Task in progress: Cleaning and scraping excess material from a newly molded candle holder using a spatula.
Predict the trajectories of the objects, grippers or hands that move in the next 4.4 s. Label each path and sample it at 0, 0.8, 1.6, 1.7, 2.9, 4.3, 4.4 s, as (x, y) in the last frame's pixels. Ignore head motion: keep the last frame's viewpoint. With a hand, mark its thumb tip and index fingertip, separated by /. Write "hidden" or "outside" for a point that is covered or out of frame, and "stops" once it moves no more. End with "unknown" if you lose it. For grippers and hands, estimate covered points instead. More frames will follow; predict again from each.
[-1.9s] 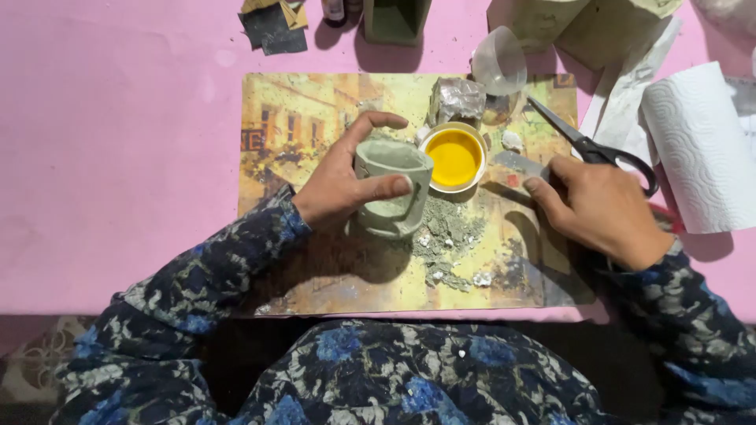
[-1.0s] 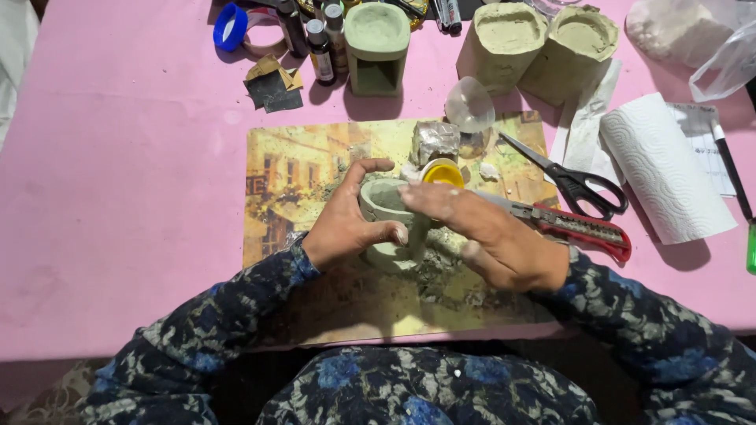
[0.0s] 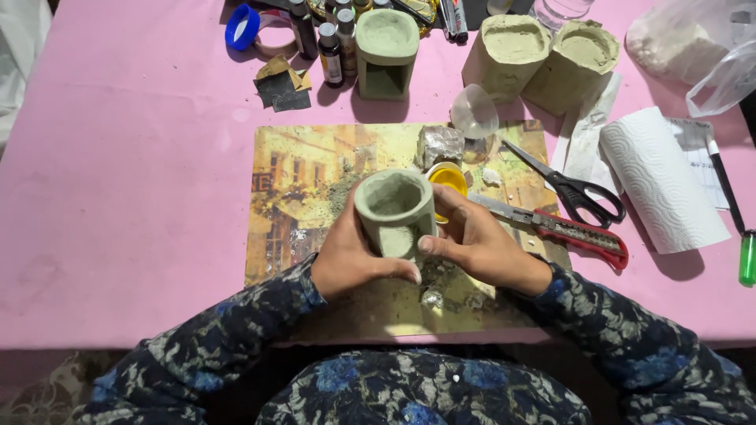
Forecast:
gray-green round cement candle holder: (396, 213) (387, 199) (389, 205) (388, 204) (350, 176) (354, 172) (354, 172)
clear plastic cup: (474, 112) (465, 121) (385, 160) (387, 159) (337, 137) stops
left hand: (414, 275)/(388, 177) (399, 256)/(385, 165) (399, 254)/(386, 161) (397, 253)/(385, 163) (349, 206)/(324, 113) (266, 144)/(288, 95) (264, 139)/(282, 92)
right hand: (422, 246)/(410, 188) (477, 138)/(475, 128) (423, 170)/(410, 162) (426, 159)/(411, 154) (459, 125)/(455, 128) unknown

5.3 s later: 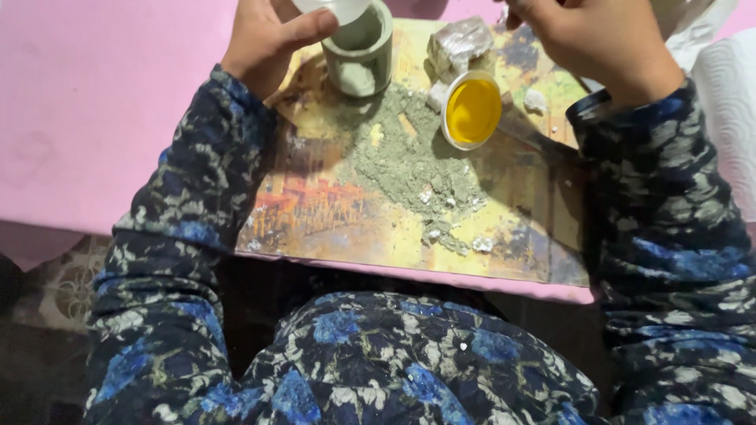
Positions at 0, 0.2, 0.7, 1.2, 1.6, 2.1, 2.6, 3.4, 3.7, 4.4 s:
gray-green round cement candle holder: (358, 53) (358, 53) (358, 53) (380, 68) (408, 98) (448, 80) (460, 90) (455, 80) (447, 65) (423, 97)
clear plastic cup: (334, 8) (401, 48) (539, 74) (612, 70) stops
left hand: (328, 28)/outside (404, 103)/(390, 3) (392, 127)/outside (362, 104)/(383, 24) (399, 81)/(410, 99) (416, 144)/(439, 32) (415, 144)/(461, 36) (417, 126)/(436, 87) (416, 104)/(403, 56) (347, 61)/(412, 69)
right hand: outside/(511, 16) (483, 22)/outside (508, 119)/(520, 18) (536, 76)/(544, 20) (463, 101)/(461, 24) (510, 21)/outside outside/(431, 38) (472, 29)/(412, 57) (473, 18)/(447, 57) (427, 85)/(459, 46)

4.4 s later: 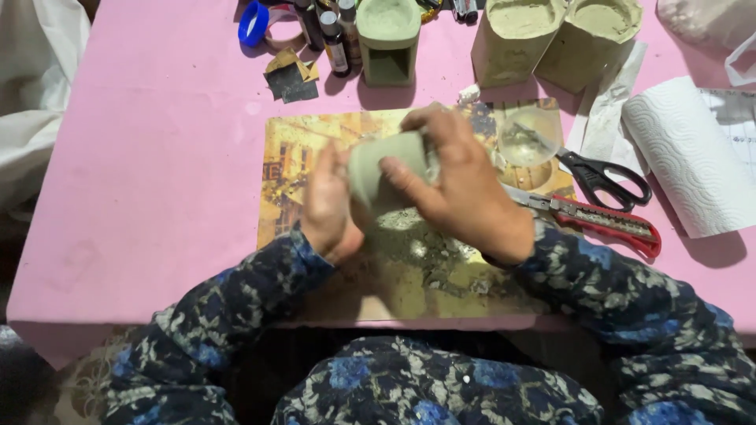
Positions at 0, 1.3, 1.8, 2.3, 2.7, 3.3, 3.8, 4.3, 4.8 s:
gray-green round cement candle holder: (387, 170) (435, 167) (431, 184) (433, 184) (426, 185) (423, 175) (409, 185) (396, 165) (386, 165)
left hand: (323, 141)/(382, 140) (413, 213)/(399, 152) (402, 186)/(412, 156) (403, 191)/(413, 153) (392, 174)/(409, 164) (418, 225)/(392, 146) (378, 138)/(414, 150) (368, 137)/(415, 141) (356, 144)/(399, 146)
right hand: (390, 159)/(414, 124) (444, 122)/(446, 124) (441, 159)/(445, 146) (446, 159)/(449, 144) (427, 171)/(444, 139) (424, 153)/(442, 127) (409, 170)/(411, 138) (415, 145)/(406, 98) (417, 222)/(435, 147)

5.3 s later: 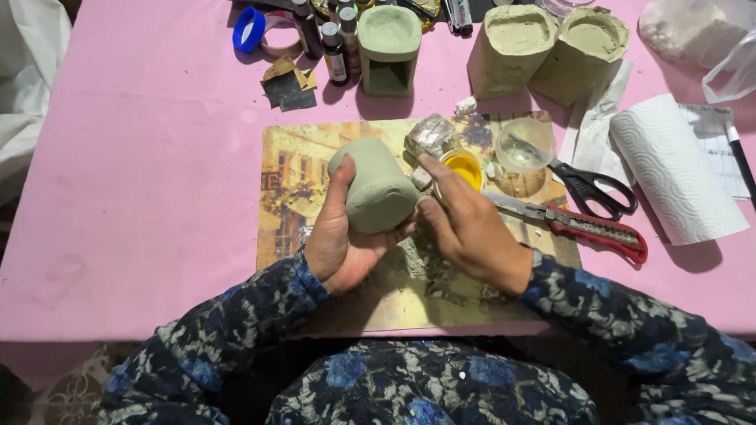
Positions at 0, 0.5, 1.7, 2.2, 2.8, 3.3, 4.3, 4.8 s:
gray-green round cement candle holder: (373, 184) (370, 199) (364, 216) (366, 187) (371, 206) (369, 210) (370, 211) (369, 218)
small black and tan sandpaper piece: (281, 90) (281, 90) (361, 124) (388, 181) (393, 223) (386, 229) (411, 215) (425, 207)
left hand: (341, 161)/(391, 168) (392, 225)/(387, 192) (371, 267)/(351, 176) (348, 190)/(363, 148) (339, 168)/(363, 166) (346, 175)/(365, 169) (351, 188)/(364, 170) (346, 187)/(371, 175)
right hand: (422, 206)/(425, 156) (420, 169)/(415, 155) (370, 139)/(361, 125) (421, 190)/(407, 175) (427, 241)/(404, 231) (421, 238)/(400, 227) (405, 233)/(399, 227) (449, 226)/(448, 205)

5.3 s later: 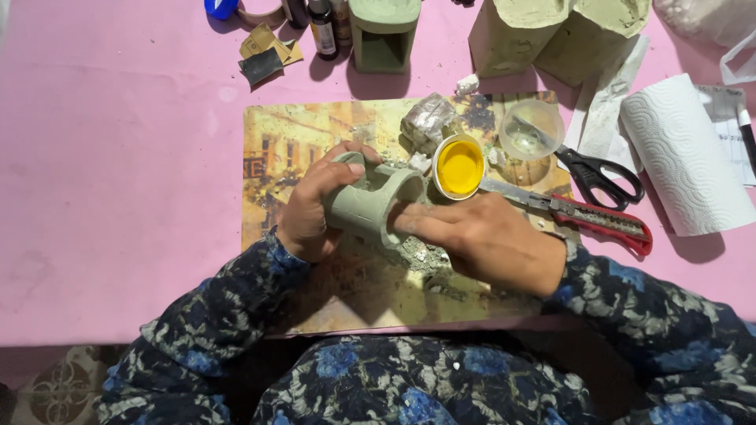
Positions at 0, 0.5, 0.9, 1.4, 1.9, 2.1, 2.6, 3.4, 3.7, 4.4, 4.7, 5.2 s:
gray-green round cement candle holder: (373, 201) (371, 199) (371, 205) (371, 199) (374, 202) (377, 205) (379, 211) (372, 202) (359, 191) (365, 177) (367, 199) (362, 199)
small black and tan sandpaper piece: hidden hidden hidden hidden hidden hidden hidden hidden hidden hidden (409, 206) (373, 228)
left hand: (354, 169)/(372, 157) (351, 167)/(370, 157) (350, 172)/(372, 161) (350, 171)/(371, 156) (354, 178)/(377, 160) (354, 182)/(380, 163) (359, 184)/(383, 170) (349, 179)/(377, 160) (344, 181)/(363, 151) (361, 161)/(366, 141) (336, 166)/(365, 149) (331, 169)/(358, 151)
right hand: (439, 236)/(400, 223) (429, 231)/(396, 213) (436, 248)/(394, 231) (439, 250)/(397, 233) (440, 256)/(399, 237) (444, 266)/(414, 250) (434, 264)/(398, 246) (438, 266)/(398, 241) (462, 265)/(408, 230) (481, 247)/(434, 199) (479, 226)/(430, 202) (426, 248)/(388, 224)

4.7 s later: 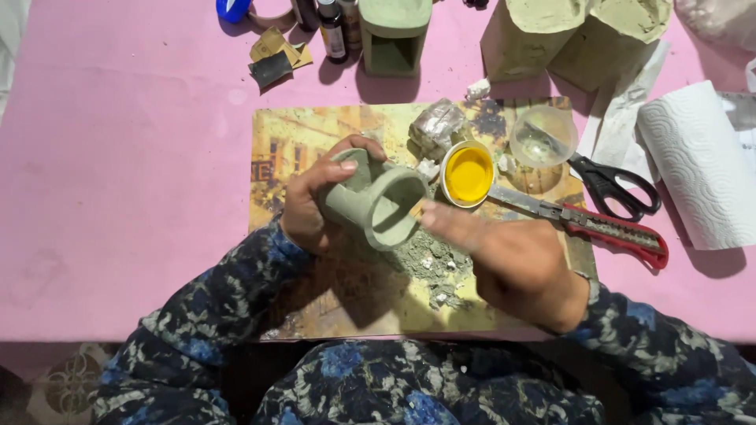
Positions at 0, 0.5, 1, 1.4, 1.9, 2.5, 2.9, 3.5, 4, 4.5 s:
small black and tan sandpaper piece: (417, 210) (379, 230) (388, 233) (393, 234) (402, 212) (403, 205) (399, 206) (385, 230) (389, 212) (390, 197)
left hand: (344, 167)/(373, 150) (338, 171)/(366, 152) (346, 168)/(378, 166) (349, 165)/(379, 168) (347, 164)/(384, 168) (343, 159)/(381, 162) stops
right hand: (487, 232)/(438, 206) (432, 252)/(394, 227) (439, 234)/(404, 225) (438, 244)/(408, 234) (440, 229)/(412, 220) (435, 231)/(416, 222) (439, 224)/(410, 219) (437, 244)/(398, 237) (431, 219)/(400, 214) (424, 208)/(397, 201)

